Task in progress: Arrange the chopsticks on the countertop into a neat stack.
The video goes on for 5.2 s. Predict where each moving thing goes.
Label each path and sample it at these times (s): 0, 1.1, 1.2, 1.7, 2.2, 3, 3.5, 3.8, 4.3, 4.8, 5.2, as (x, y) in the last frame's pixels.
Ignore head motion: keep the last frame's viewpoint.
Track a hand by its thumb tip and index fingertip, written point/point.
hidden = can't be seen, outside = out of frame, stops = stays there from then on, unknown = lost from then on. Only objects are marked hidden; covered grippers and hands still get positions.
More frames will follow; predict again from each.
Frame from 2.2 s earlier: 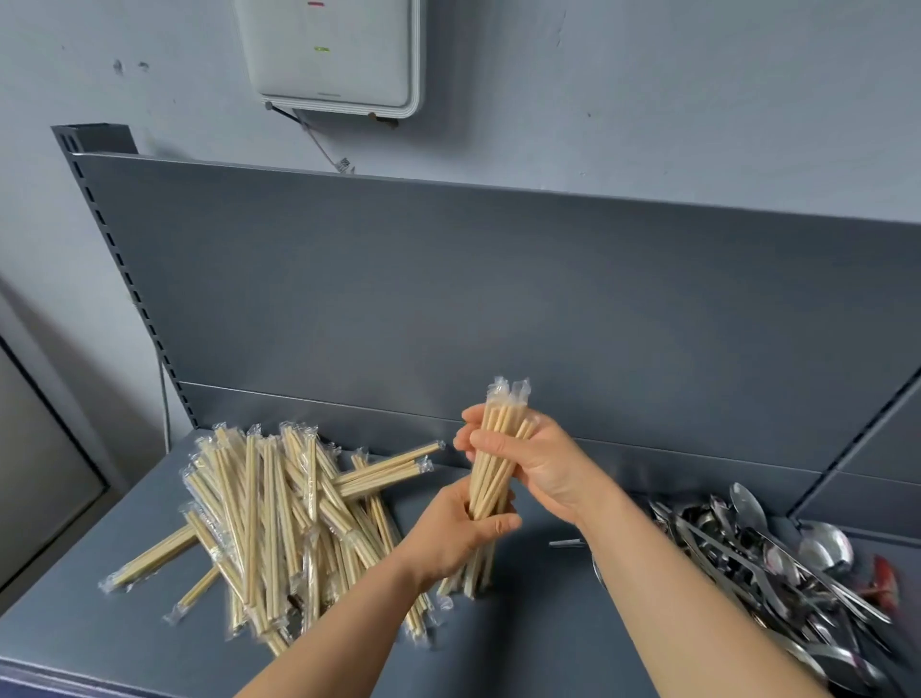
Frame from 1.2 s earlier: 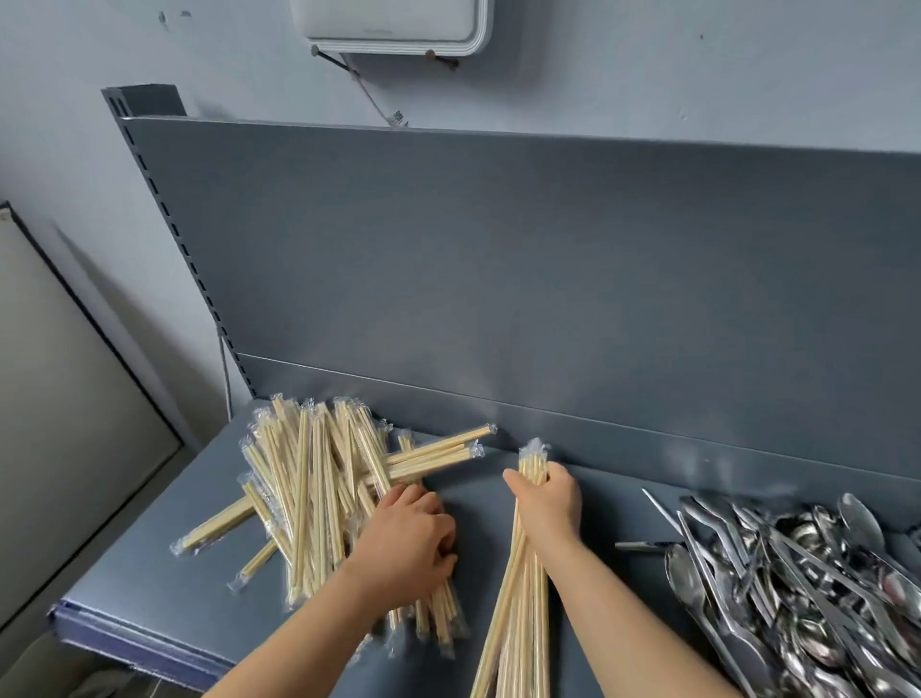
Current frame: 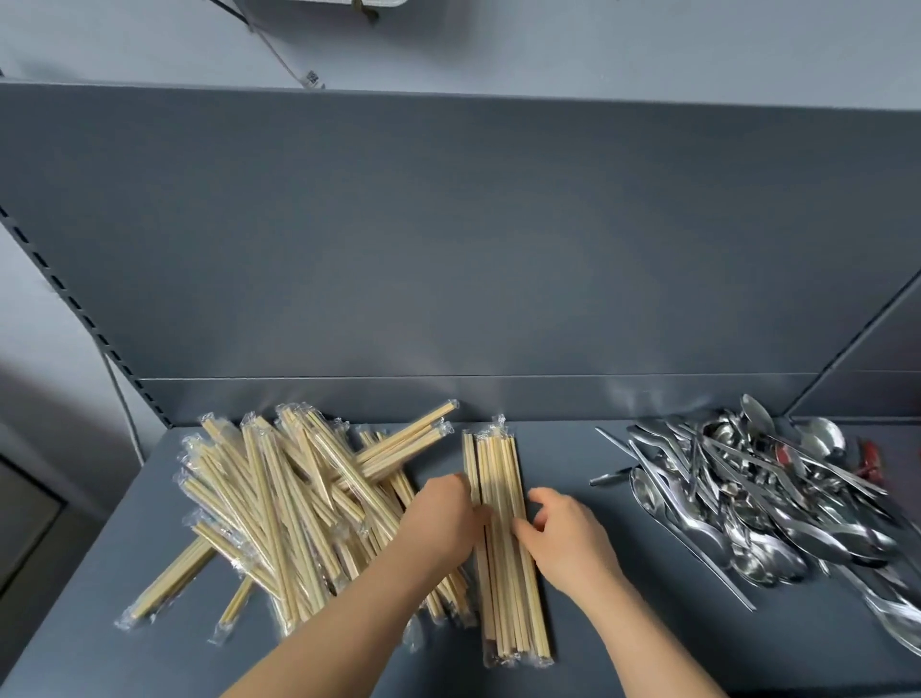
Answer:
bundle of wrapped wooden chopsticks: (291, 511) (314, 513) (311, 514) (314, 504) (311, 484) (287, 493) (371, 347) (465, 356) (493, 391) (490, 392) (514, 411)
left hand: (489, 497)/(472, 502) (289, 483)/(238, 495) (284, 485)/(247, 491) (291, 476)/(289, 481) (293, 450)/(309, 453) (284, 444)/(305, 449) (385, 346)/(394, 322) (487, 360)/(489, 359) (527, 406)/(520, 400) (520, 390)/(514, 386) (549, 424)/(543, 412)
right hand: (515, 509)/(525, 478) (317, 489)/(344, 489) (314, 490)/(335, 484) (300, 480)/(323, 450) (308, 473)/(303, 455) (312, 463)/(310, 447) (381, 322)/(367, 304) (470, 308)/(456, 282) (505, 241)/(475, 265) (497, 252)/(496, 232) (492, 290)/(482, 259)

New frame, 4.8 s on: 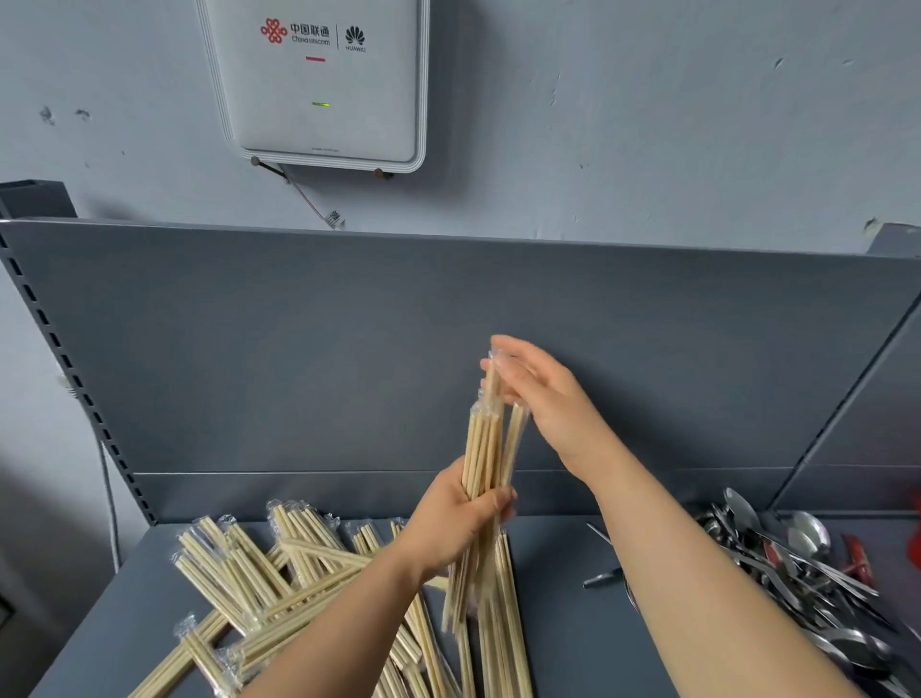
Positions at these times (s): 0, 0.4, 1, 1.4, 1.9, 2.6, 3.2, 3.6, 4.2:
bundle of wrapped wooden chopsticks: (501, 633) (501, 633) (501, 633) (501, 633) (501, 633) (507, 653) (485, 644) stops
bundle of wrapped wooden chopsticks: (482, 489) (506, 509) (518, 529) (555, 616) (546, 649) (553, 652) hidden hidden hidden
bundle of wrapped wooden chopsticks: hidden hidden hidden (337, 605) (337, 605) (337, 605) (337, 605) (337, 588) (285, 617)
left hand: (510, 487)/(504, 483) (539, 523)/(533, 510) (554, 516)/(553, 510) (487, 554)/(483, 548) (454, 599)/(455, 587) (496, 623)/(469, 587) (447, 572)/(434, 550) (341, 595)/(337, 576) (338, 615)/(295, 600)
right hand: (488, 363)/(487, 342) (484, 396)/(474, 368) (492, 447)/(488, 430) (529, 518)/(523, 518) (512, 555)/(520, 545) (555, 576)/(561, 578) (518, 570)/(530, 583) (372, 600)/(392, 603) (352, 630)/(386, 618)

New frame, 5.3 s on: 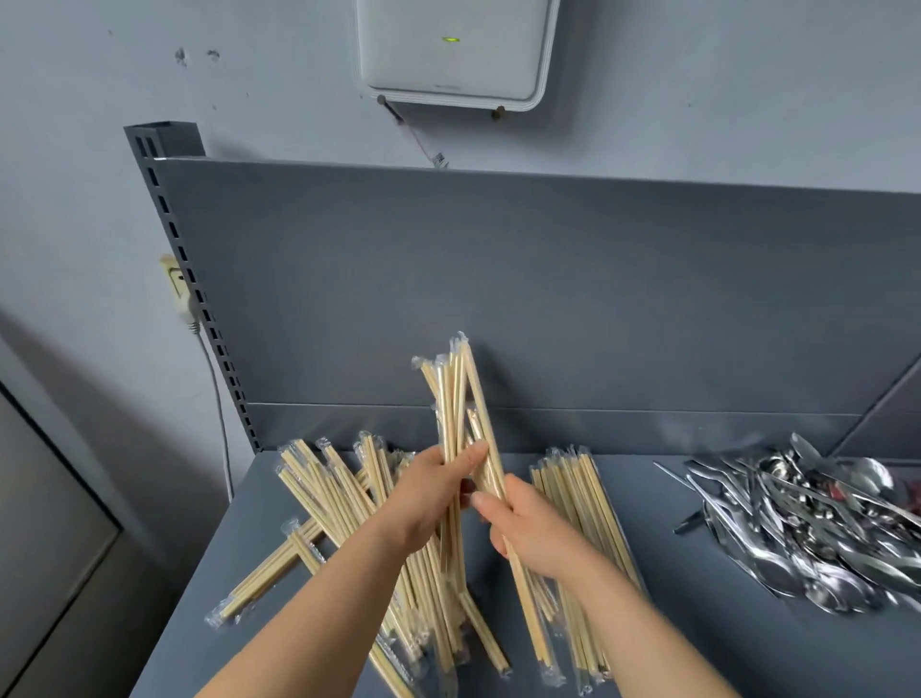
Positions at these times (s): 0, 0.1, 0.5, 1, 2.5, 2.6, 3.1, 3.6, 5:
bundle of wrapped wooden chopsticks: (590, 540) (590, 540) (590, 540) (590, 540) (615, 553) (616, 554) (598, 547) (546, 544) (546, 544)
bundle of wrapped wooden chopsticks: (463, 475) (480, 454) (518, 430) (550, 431) (584, 535) (589, 539) hidden hidden hidden
bundle of wrapped wooden chopsticks: hidden hidden hidden (401, 533) (401, 533) (401, 533) (401, 533) (387, 538) (425, 433)
left hand: (487, 442)/(488, 465) (497, 430)/(500, 448) (530, 412)/(528, 426) (557, 468)/(544, 450) (523, 524)/(523, 515) (523, 530)/(519, 513) (511, 506)/(474, 484) (355, 522)/(333, 498) (453, 397)/(456, 407)
right hand: (472, 492)/(480, 511) (476, 487)/(488, 508) (493, 480)/(489, 470) (533, 350)/(517, 330) (580, 513)/(589, 488) (580, 514)/(584, 495) (561, 499)/(572, 476) (374, 556)/(415, 538) (390, 493)/(407, 482)

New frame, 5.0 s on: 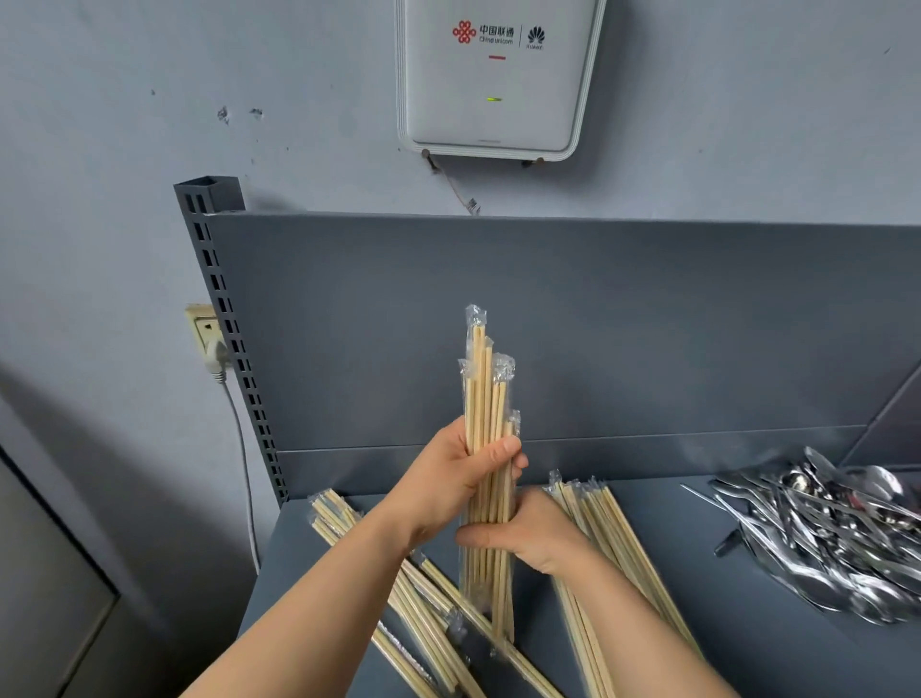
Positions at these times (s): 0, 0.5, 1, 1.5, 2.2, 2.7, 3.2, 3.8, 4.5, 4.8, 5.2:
bundle of wrapped wooden chopsticks: (622, 561) (622, 561) (622, 561) (622, 561) (633, 585) (587, 590) stops
bundle of wrapped wooden chopsticks: (488, 475) (508, 474) (528, 487) (537, 571) (547, 591) (546, 596) hidden hidden hidden hidden hidden
bundle of wrapped wooden chopsticks: (403, 597) (403, 597) (403, 597) (403, 597) (403, 597) (403, 597) (397, 602) (427, 600) (431, 603) (443, 590) (461, 591)
left hand: (518, 437)/(516, 447) (534, 469)/(532, 459) (550, 485)/(545, 483) (544, 548)/(541, 547) (545, 542)/(512, 522) (496, 541)/(474, 513) (413, 565)/(349, 539) (347, 555)/(338, 533) (373, 505)/(364, 500) (381, 498)/(370, 497) (393, 581)/(379, 574)
right hand: (454, 539)/(463, 525) (528, 481)/(540, 427) (536, 390)/(509, 381) (610, 529)/(624, 533) (603, 541)/(621, 523) (560, 528)/(572, 500) (481, 609)/(499, 601) (407, 604)/(432, 588) (409, 615)/(416, 599) (428, 591)/(429, 584) (443, 584)/(451, 573)

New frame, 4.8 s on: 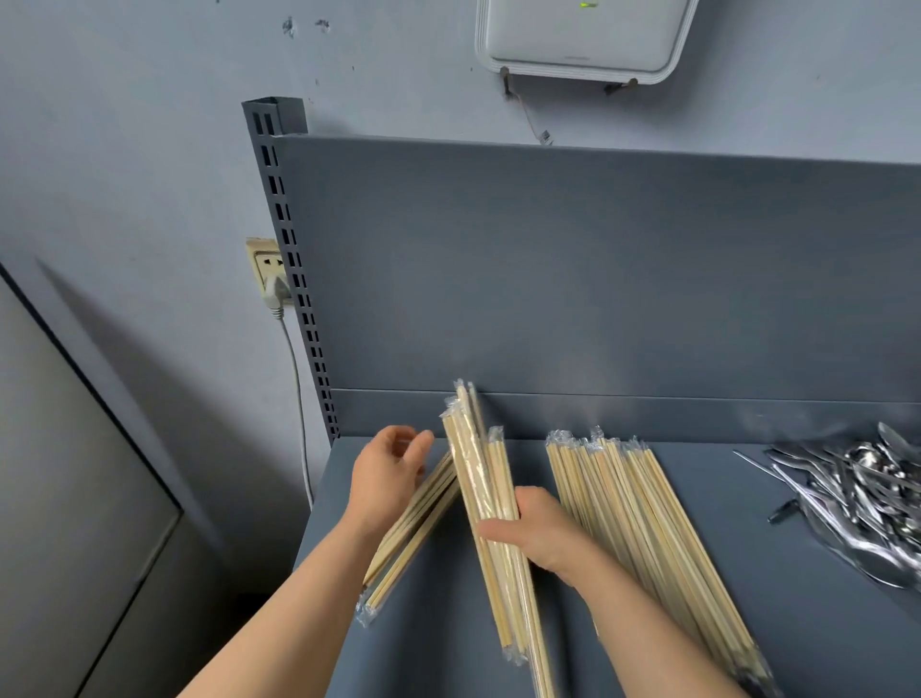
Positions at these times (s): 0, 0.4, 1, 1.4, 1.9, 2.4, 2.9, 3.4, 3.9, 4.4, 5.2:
bundle of wrapped wooden chopsticks: (494, 530) (508, 533) (529, 530) (510, 489) (509, 449) (541, 438) (556, 462) (538, 443) (549, 457) (543, 482) (560, 556)
left hand: (434, 440)/(421, 438) (441, 518)/(428, 510) (470, 509)/(461, 508) (523, 435)/(501, 446) (542, 420)/(528, 422) (590, 428)/(557, 409) (600, 465)/(566, 455) (571, 427)/(554, 429) (581, 460)/(549, 461) (567, 452)/(552, 450) (527, 519)/(537, 522)
right hand: (477, 529)/(478, 523) (491, 525)/(497, 516) (513, 525)/(515, 513) (492, 497)/(494, 495) (486, 472)/(497, 472) (538, 371)/(569, 287) (542, 354)/(528, 365) (579, 384)/(569, 354) (578, 385)/(576, 359) (627, 376)/(615, 353) (616, 524)/(662, 502)

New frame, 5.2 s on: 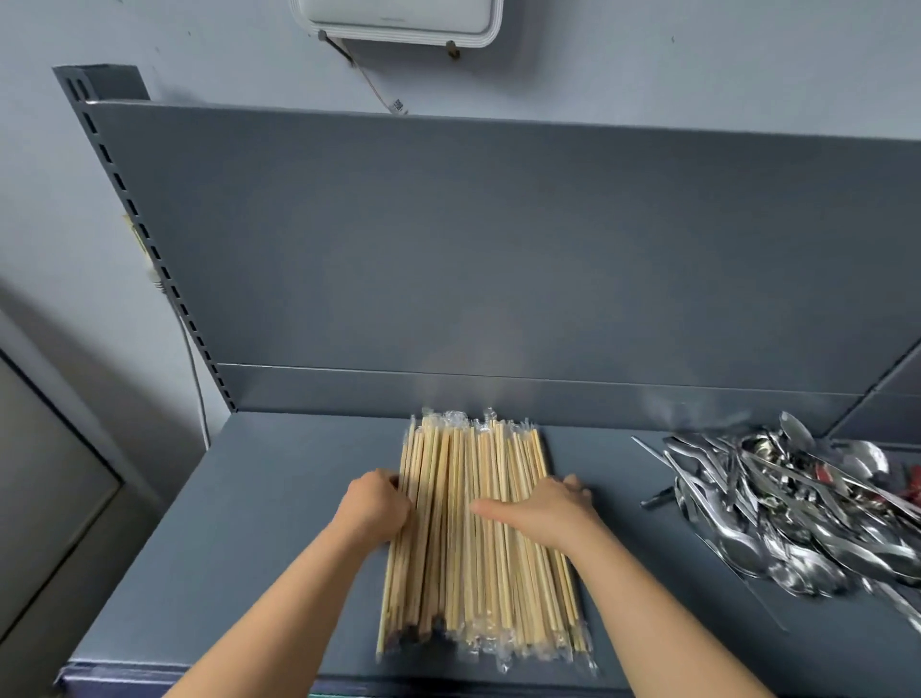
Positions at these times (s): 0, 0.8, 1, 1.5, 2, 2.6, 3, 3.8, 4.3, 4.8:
bundle of wrapped wooden chopsticks: (478, 533) (422, 519) (391, 507) (369, 500) (364, 496) (365, 495) (352, 523) (358, 541) (364, 530) (373, 527)
left hand: (393, 496)/(404, 499) (364, 522)/(346, 519) (334, 477)/(314, 463) (313, 459)/(295, 429) (368, 495)/(365, 457) (369, 496)/(362, 441) (365, 534)/(352, 465) (357, 522)/(347, 464) (330, 471)/(313, 442) (351, 467)/(336, 425)
right hand: (467, 503)/(543, 484) (420, 568)/(434, 436) (417, 559)/(391, 437) (480, 456)/(505, 437) (419, 483)/(439, 436) (410, 484)/(435, 435) (405, 520)/(435, 462) (419, 517)/(445, 465) (470, 465)/(481, 440) (451, 455)/(463, 424)

